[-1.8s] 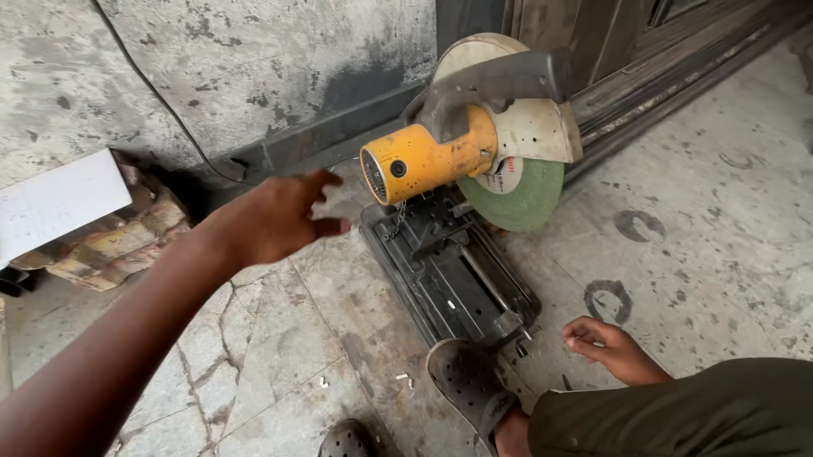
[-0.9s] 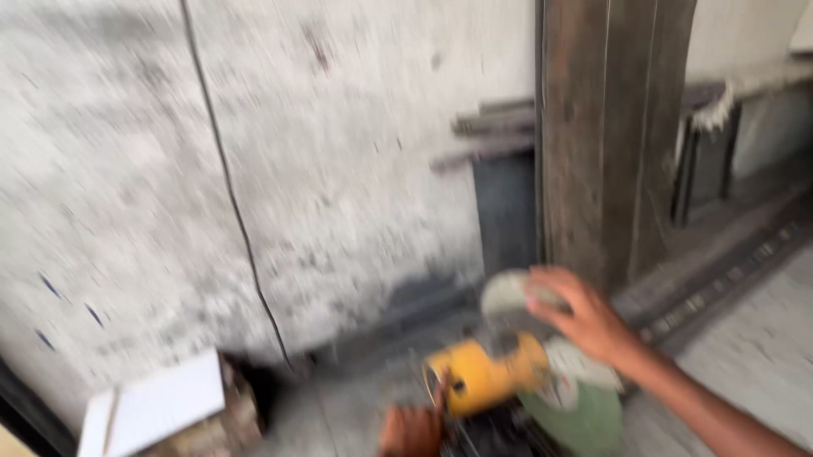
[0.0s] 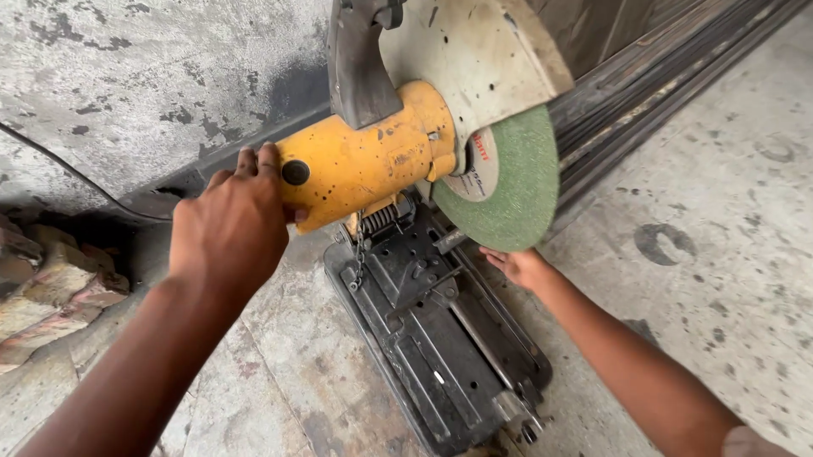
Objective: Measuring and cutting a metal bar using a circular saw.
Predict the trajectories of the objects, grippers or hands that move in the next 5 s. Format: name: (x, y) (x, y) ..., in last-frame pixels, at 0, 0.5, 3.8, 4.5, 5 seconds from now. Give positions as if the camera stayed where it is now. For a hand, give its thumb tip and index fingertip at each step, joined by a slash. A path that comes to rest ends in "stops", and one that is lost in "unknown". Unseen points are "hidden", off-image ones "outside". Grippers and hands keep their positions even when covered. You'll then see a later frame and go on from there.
yellow chop saw: (413, 140) (408, 146) (425, 181) stops
long rusty metal bar: hidden hidden (328, 453) outside outside
left hand: (264, 194)/(267, 138) (295, 209)/(260, 148) outside outside outside
right hand: (496, 238)/(489, 241) (510, 202)/(499, 203) outside unknown

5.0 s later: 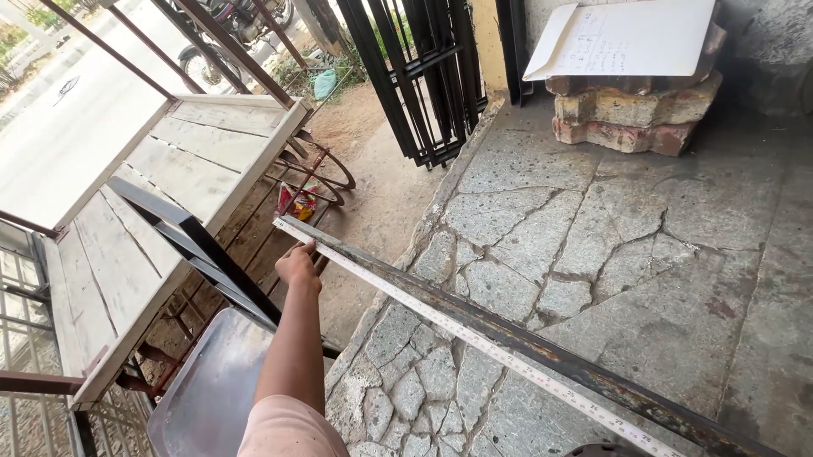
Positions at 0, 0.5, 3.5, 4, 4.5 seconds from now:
long rusty metal bar: (533, 345) (633, 410) (580, 376) outside outside
tape measure: (508, 359) outside (590, 398) outside outside
left hand: (312, 245)/(306, 241) (360, 243)/(342, 242) (369, 275)/(361, 270) outside outside

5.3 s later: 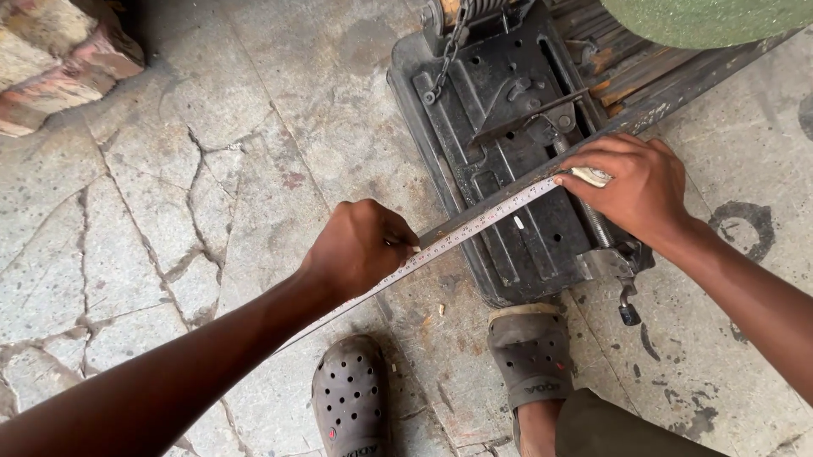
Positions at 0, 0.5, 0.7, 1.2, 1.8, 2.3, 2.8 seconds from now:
long rusty metal bar: (451, 226) (448, 227) (447, 227) (450, 227) (456, 224) (458, 223) (423, 243)
left hand: (396, 249)/(408, 243) (390, 243)/(408, 242) (391, 243)/(407, 241) (395, 245)/(406, 242) (400, 251)/(416, 244) (401, 250)/(411, 248) (386, 333)/(420, 332)

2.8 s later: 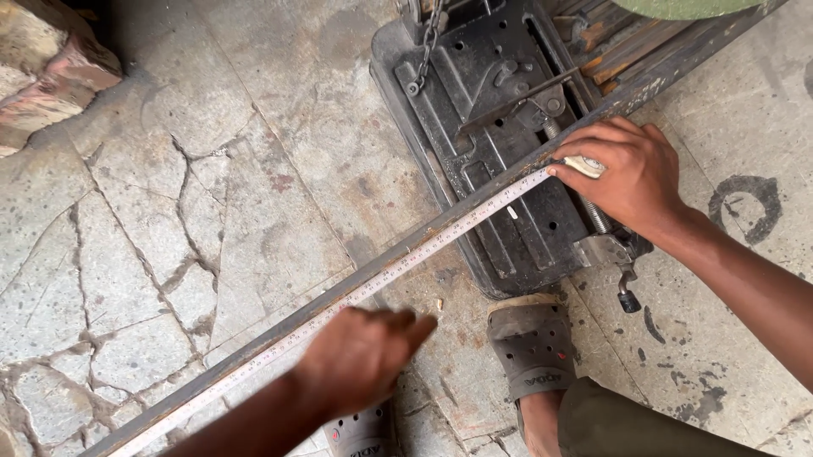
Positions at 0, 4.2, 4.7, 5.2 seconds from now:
long rusty metal bar: (413, 241) hidden hidden (431, 188)
right hand: (555, 174)/(568, 158) (669, 205)/(663, 198) (575, 130)/(594, 118) (600, 141)/(607, 119)

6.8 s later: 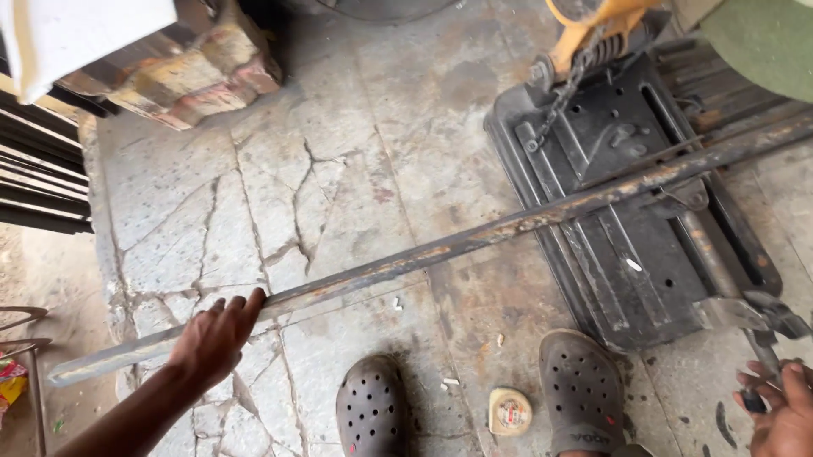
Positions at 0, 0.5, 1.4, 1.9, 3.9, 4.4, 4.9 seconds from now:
long rusty metal bar: (445, 249) (427, 263) (405, 260) (410, 270) hidden hidden (497, 226)
saw vise screw with crank handle: (739, 311) (719, 296) (659, 253) (659, 253) (726, 314) (724, 317) (709, 312)
left hand: (221, 326)/(253, 290) (225, 336)/(260, 306) (266, 319)/(276, 322) (292, 315)/(282, 339) unknown

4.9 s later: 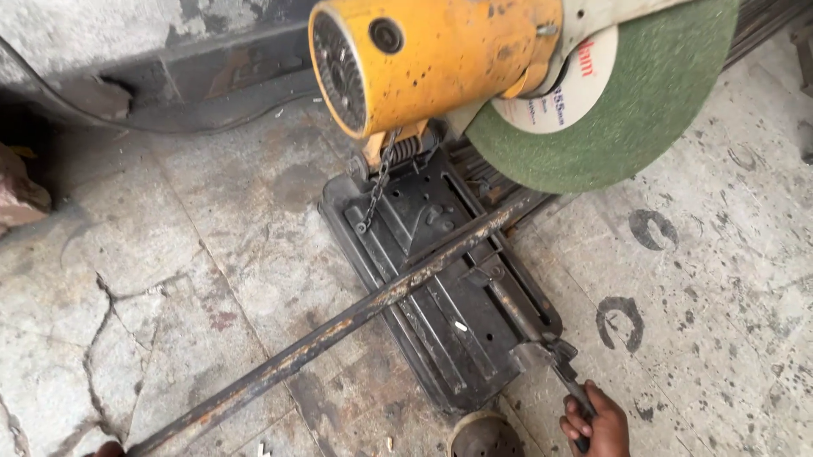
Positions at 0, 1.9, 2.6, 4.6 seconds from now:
yellow chop saw: (514, 63) (536, 93) (532, 180) (510, 176)
long rusty metal bar: (362, 311) (347, 334) (325, 336) (307, 332)
left hand: (80, 444)/(72, 434) outside (153, 450)/outside (81, 447)/outside
right hand: (594, 388)/(583, 389) (634, 46)/outside (713, 292)/(676, 216) (699, 293)/(672, 235)

